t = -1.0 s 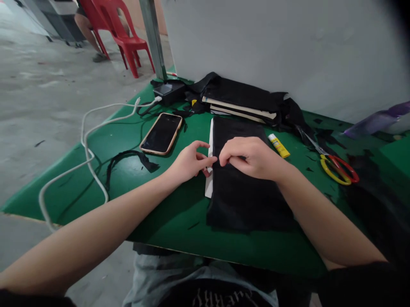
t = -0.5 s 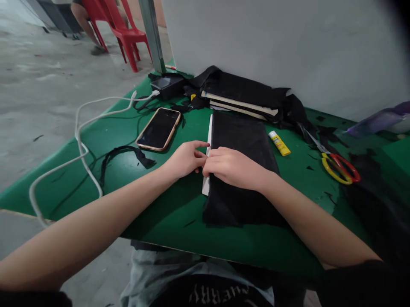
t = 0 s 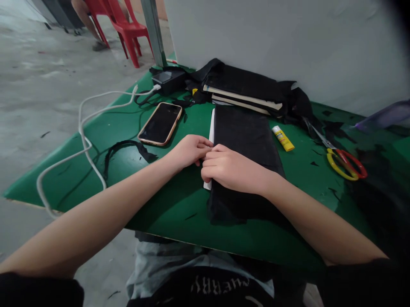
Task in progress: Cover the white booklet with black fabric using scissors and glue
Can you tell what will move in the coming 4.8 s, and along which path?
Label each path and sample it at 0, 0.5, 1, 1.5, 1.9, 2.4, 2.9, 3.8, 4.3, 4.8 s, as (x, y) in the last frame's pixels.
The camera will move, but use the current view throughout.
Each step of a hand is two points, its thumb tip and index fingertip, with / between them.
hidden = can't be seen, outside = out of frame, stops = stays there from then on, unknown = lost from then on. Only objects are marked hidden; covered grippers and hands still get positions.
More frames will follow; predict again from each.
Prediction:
right hand: (207, 172)/(210, 184) (208, 177)/(209, 191) (209, 184)/(209, 198) (210, 190)/(213, 204) (209, 192)/(214, 205) (211, 196)/(213, 209) (210, 201)/(215, 214) (209, 209)/(215, 221) (195, 265)/(210, 273) outside

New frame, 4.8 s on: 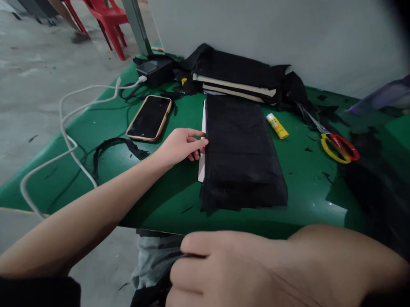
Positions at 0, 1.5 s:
yellow glue tube: (278, 126) (301, 119)
left hand: (209, 141)/(207, 135) (215, 176)/(216, 177)
right hand: outside (309, 116)/(305, 110)

